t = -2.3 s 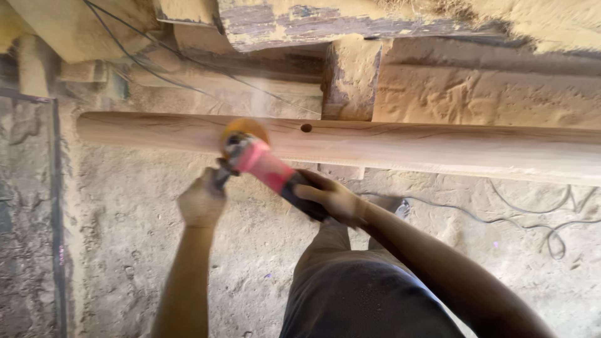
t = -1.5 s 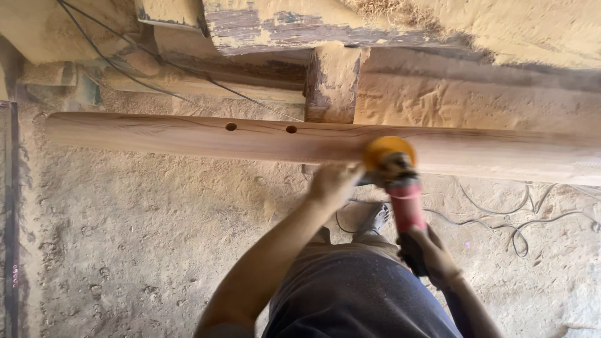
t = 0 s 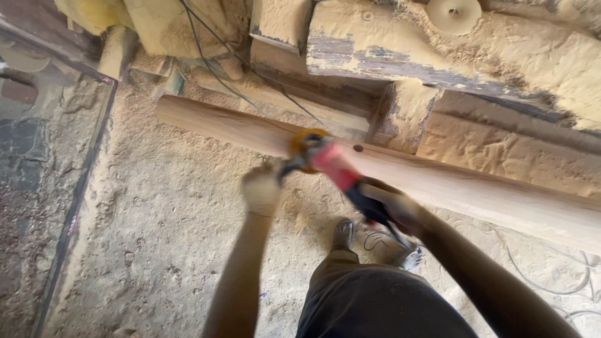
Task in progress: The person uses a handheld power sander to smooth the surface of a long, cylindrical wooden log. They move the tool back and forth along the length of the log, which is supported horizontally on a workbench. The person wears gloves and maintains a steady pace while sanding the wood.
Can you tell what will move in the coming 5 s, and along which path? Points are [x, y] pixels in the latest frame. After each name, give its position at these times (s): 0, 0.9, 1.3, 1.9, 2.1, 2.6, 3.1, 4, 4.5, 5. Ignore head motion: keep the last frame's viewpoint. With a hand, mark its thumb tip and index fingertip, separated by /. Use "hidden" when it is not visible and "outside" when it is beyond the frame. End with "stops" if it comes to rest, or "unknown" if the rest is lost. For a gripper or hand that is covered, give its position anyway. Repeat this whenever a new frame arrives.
red and black corded power sander with yellow disc: [336, 169] [595, 280] [469, 240] [368, 208] [440, 242] [555, 299] [567, 286] outside outside outside
left hand: [284, 164]/[275, 170] [531, 210]/[525, 209] [423, 199]/[424, 198] [331, 197]/[322, 202] [395, 217]/[390, 214] [508, 246]/[517, 244] [513, 233]/[525, 235] [540, 247]/[541, 243] outside outside
right hand: [365, 188]/[353, 191] outside/[573, 309] [486, 279]/[463, 272] [393, 250]/[399, 233] [449, 276]/[452, 274] [556, 328]/[534, 319] [573, 313]/[549, 308] outside outside outside

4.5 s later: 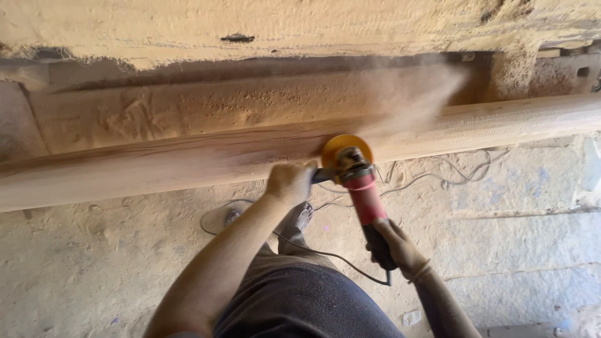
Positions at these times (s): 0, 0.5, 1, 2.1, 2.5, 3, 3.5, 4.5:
red and black corded power sander with yellow disc: [364, 197] [404, 185] [292, 191] [442, 170] [411, 159] [315, 165] [206, 173] [253, 169]
left hand: [307, 170]/[306, 173] [348, 154]/[351, 151] [235, 183]/[241, 177] [383, 140]/[381, 134] [349, 135]/[345, 135] [257, 163]/[256, 166] [153, 175]/[146, 182] [198, 163]/[204, 170]
right hand: [379, 221]/[369, 222] [420, 206]/[404, 223] [305, 213]/[308, 213] [468, 192]/[446, 197] [436, 174]/[417, 187] [329, 184]/[326, 190] [215, 186]/[214, 198] [273, 177]/[263, 191]

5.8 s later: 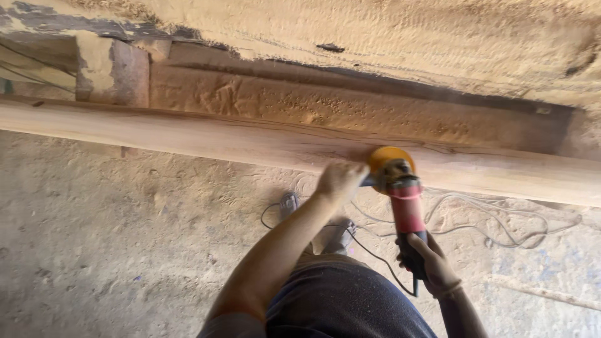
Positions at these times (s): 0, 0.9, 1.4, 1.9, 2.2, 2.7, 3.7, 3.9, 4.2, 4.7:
red and black corded power sander with yellow disc: [406, 206] [292, 209] [344, 221] [388, 237] [428, 247] [442, 232] [275, 192] [334, 206] [390, 221] [489, 235]
left hand: [353, 169]/[354, 171] [251, 207]/[249, 205] [301, 217]/[303, 202] [342, 221]/[346, 212] [386, 213]/[383, 211] [402, 194]/[401, 191] [240, 197]/[233, 199] [295, 198]/[285, 197] [340, 204]/[340, 198] [439, 192]/[433, 195]
right hand: [410, 236]/[403, 230] [307, 241]/[316, 211] [351, 249]/[363, 238] [392, 261]/[397, 254] [428, 269]/[424, 265] [441, 252]/[430, 253] [290, 219]/[305, 212] [343, 230]/[351, 227] [398, 243]/[399, 240] [496, 254]/[475, 264]

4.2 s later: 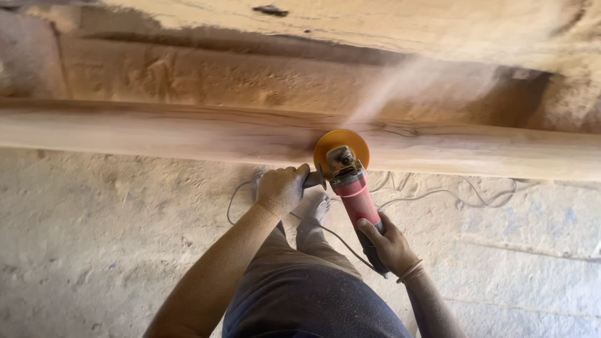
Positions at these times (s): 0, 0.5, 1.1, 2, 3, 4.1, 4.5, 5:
red and black corded power sander with yellow disc: [354, 197] [457, 204] [332, 164] [486, 192] [371, 183] [221, 181] [325, 200] [422, 207]
left hand: [301, 182]/[300, 176] [407, 161]/[401, 164] [275, 156]/[276, 144] [429, 149]/[427, 147] [312, 163]/[314, 158] [191, 193]/[187, 186] [281, 191]/[278, 188] [382, 168]/[380, 166]
right hand: [361, 222]/[366, 216] [463, 224]/[443, 234] [345, 186]/[343, 196] [494, 209]/[466, 224] [383, 206]/[380, 205] [253, 227]/[267, 189] [327, 241]/[341, 223] [402, 233]/[404, 232]

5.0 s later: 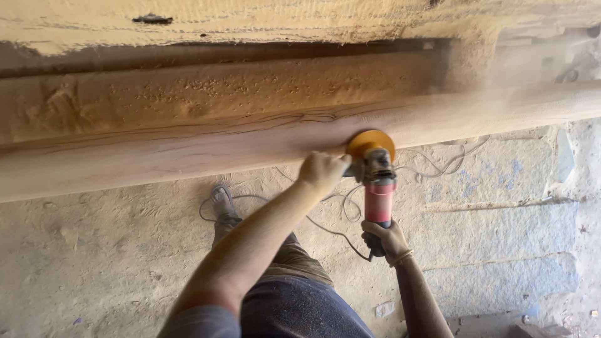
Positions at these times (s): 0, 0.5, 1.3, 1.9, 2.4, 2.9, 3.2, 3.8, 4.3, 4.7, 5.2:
red and black corded power sander with yellow disc: [377, 195] [255, 178] [330, 160] [178, 167] [132, 149] [382, 159] [318, 154] [97, 194] [332, 176] [241, 165] outside
left hand: [334, 164]/[332, 162] [210, 191]/[208, 185] [277, 139]/[281, 131] [137, 184]/[121, 175] [79, 155]/[76, 162] [318, 123]/[317, 124] [263, 126]/[263, 131] [59, 213]/[52, 219] [280, 141]/[283, 141] [176, 160]/[173, 165] outside
right hand: [363, 224]/[367, 223] [266, 222]/[280, 195] [349, 190]/[337, 202] [199, 185]/[206, 191] [145, 160]/[161, 188] [407, 183]/[377, 198] [345, 175]/[325, 193] [118, 206]/[135, 209] [357, 206]/[338, 212] [278, 191]/[272, 182] [2, 203]/[35, 204]

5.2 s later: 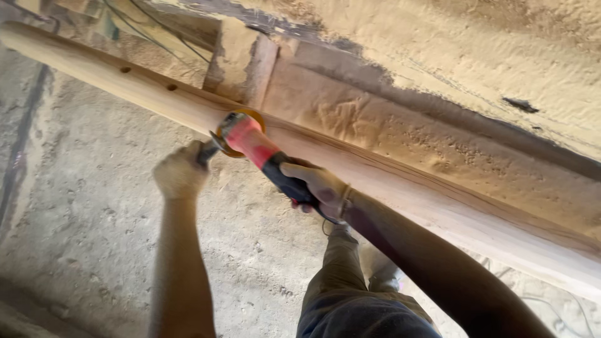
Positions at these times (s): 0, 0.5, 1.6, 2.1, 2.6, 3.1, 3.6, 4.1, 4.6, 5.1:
red and black corded power sander with yellow disc: [256, 150] [445, 210] [257, 161] [463, 265] [450, 269] [306, 197] [407, 259] [444, 281] [513, 328] [452, 271]
left hand: [207, 145]/[197, 162] [402, 170]/[390, 168] [207, 156]/[201, 168] [409, 215]/[419, 210] [401, 240]/[408, 225] [271, 201]/[266, 198] [363, 238]/[368, 230] [398, 253]/[405, 245] [491, 280]/[489, 277] [422, 239]/[416, 241]
right hand: [284, 169]/[282, 173] [479, 261]/[451, 267] [295, 192]/[282, 185] [473, 308]/[446, 300] [437, 301]/[444, 293] [331, 243]/[348, 219] [408, 290]/[422, 277] [442, 310]/[445, 300] outside/[477, 336] [445, 297]/[446, 288]

